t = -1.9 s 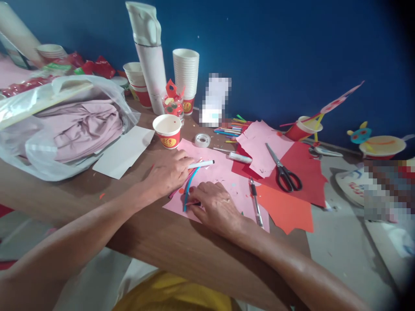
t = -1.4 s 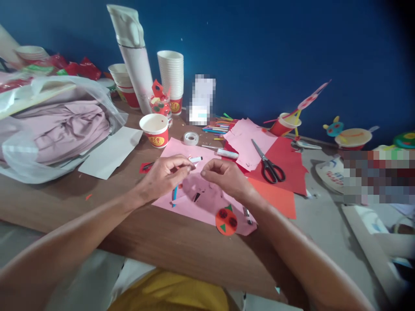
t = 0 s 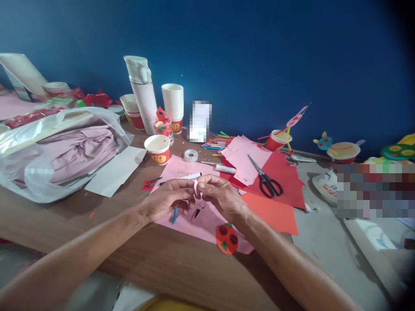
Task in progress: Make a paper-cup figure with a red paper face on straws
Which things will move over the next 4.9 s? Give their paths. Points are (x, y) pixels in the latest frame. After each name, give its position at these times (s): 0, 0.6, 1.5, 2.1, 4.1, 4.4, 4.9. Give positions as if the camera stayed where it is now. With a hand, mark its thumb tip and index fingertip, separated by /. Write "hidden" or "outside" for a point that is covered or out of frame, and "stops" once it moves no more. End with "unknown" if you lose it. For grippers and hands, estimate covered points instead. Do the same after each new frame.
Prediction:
small pink and black paper horn: (196, 186) (194, 183) (196, 185) (195, 183) (235, 158) (241, 156) (247, 154)
left hand: (197, 192)/(200, 195) (194, 187)/(192, 190) (194, 188)/(192, 192) (191, 186)/(189, 192) (189, 167)/(196, 169) (200, 167)/(204, 171) (199, 179)/(198, 176)
right hand: (198, 185)/(201, 192) (202, 179)/(199, 182) (199, 184)/(200, 189) (199, 181)/(199, 188) (239, 159)/(235, 160) (244, 157)/(241, 159) (250, 155)/(247, 157)

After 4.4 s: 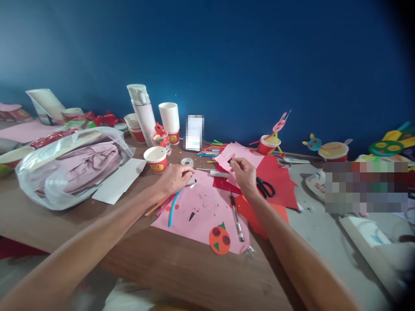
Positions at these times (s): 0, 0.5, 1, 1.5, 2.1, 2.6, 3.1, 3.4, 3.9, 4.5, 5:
white marker with black cap: (188, 183) (186, 182) (184, 175) (175, 175) stops
round red-orange paper face: (220, 240) (220, 240) (220, 240) (220, 239) (220, 239) (222, 240) (214, 216) (200, 191) (198, 197) stops
small pink and black paper horn: (230, 161) (236, 159) (234, 160) (231, 161) (230, 160) (230, 160) (216, 165) (202, 176) (197, 182) stops
left hand: (192, 172)/(197, 176) (193, 184)/(192, 182) (192, 181)/(193, 177) (221, 249)/(210, 230) (219, 248)/(216, 231) (220, 249)/(219, 231) (215, 212)/(211, 207) (199, 187)/(195, 186) (198, 191)/(193, 193) (197, 190)/(195, 191) (198, 190)/(195, 190)
right hand: (233, 161)/(230, 163) (239, 160)/(237, 161) (238, 161)/(235, 163) (235, 162)/(233, 165) (234, 162)/(231, 165) (233, 161)/(231, 164) (219, 165)/(218, 168) (203, 176)/(205, 180) (200, 181)/(201, 184) (200, 183)/(200, 186) (198, 184)/(200, 188)

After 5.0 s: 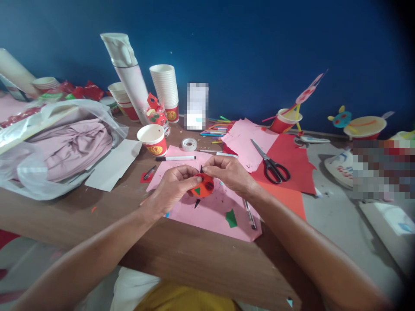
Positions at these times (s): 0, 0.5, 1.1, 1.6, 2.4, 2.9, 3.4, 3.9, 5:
round red-orange paper face: (202, 186) (200, 185) (202, 186) (202, 190) (202, 184) (200, 187) (195, 178) (196, 176) (182, 169)
small pink and black paper horn: (202, 170) (199, 170) (200, 170) (198, 173) (197, 169) (195, 171) (187, 165) (187, 163) (170, 157)
left hand: (205, 178)/(201, 177) (201, 178)/(198, 178) (201, 178)/(198, 178) (201, 178)/(197, 181) (199, 173)/(197, 178) (200, 176)/(196, 183) (192, 168)/(187, 174) (193, 170)/(188, 175) (185, 161)/(184, 163)

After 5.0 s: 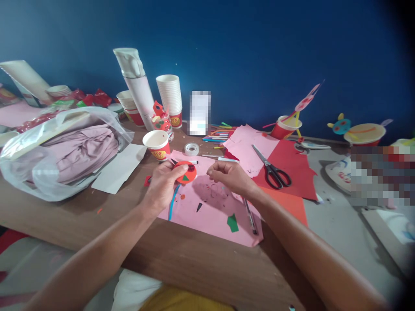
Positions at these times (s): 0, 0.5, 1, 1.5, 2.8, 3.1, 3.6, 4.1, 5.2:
round red-orange paper face: (185, 173) (165, 160) (178, 169) (181, 171) (184, 172) (186, 169) (190, 162) (192, 172) (200, 177)
small pink and black paper horn: (174, 162) (148, 150) (167, 158) (170, 161) (174, 163) (175, 158) (179, 152) (183, 162) (191, 166)
small pink and black paper horn: (199, 207) (199, 207) (199, 207) (196, 211) (196, 214) (200, 201) (207, 178) (215, 154) (208, 166)
left hand: (189, 166)/(187, 167) (167, 151)/(166, 153) (182, 161)/(182, 163) (185, 164)/(183, 166) (187, 166)/(186, 169) (189, 161)/(184, 169) (192, 155)/(190, 162) (196, 163)/(193, 169) (205, 168)/(200, 171)
right hand: (209, 173)/(208, 177) (202, 188)/(198, 192) (197, 204)/(199, 204) (198, 206)/(196, 207) (197, 211)/(196, 211) (200, 210)/(197, 210) (210, 199)/(202, 205) (215, 161)/(215, 160) (211, 160)/(211, 162)

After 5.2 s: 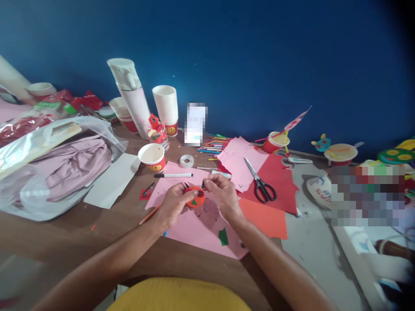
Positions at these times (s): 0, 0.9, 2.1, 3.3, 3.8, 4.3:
small pink and black paper horn: (204, 184) (201, 185) (201, 186) (198, 189) stops
right hand: (206, 181)/(206, 182) (204, 183)/(203, 183) (204, 184)/(204, 183) (199, 192)/(203, 183) stops

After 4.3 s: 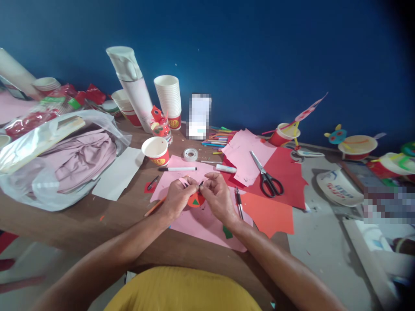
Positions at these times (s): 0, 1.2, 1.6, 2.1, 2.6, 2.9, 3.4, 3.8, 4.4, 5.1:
round red-orange paper face: (197, 198) (200, 190) (203, 184) (202, 184) (202, 183) (198, 179) (199, 176) stops
small pink and black paper horn: (186, 182) (192, 178) (195, 174) (194, 174) (194, 173) (189, 170) (191, 166) stops
small pink and black paper horn: (201, 183) (206, 177) (209, 174) (209, 173) (208, 172) (204, 167) (207, 164) stops
left hand: (199, 187)/(196, 188) (204, 184)/(202, 182) (204, 187)/(200, 188) (203, 187)/(200, 187) (203, 185)/(198, 187) (198, 181)/(195, 182) (192, 176)/(192, 182) stops
right hand: (201, 186)/(206, 178) (207, 181)/(212, 172) (211, 177)/(215, 168) (210, 177)/(215, 168) (213, 176)/(215, 169) (211, 176)/(209, 174) (209, 178)/(208, 184) stops

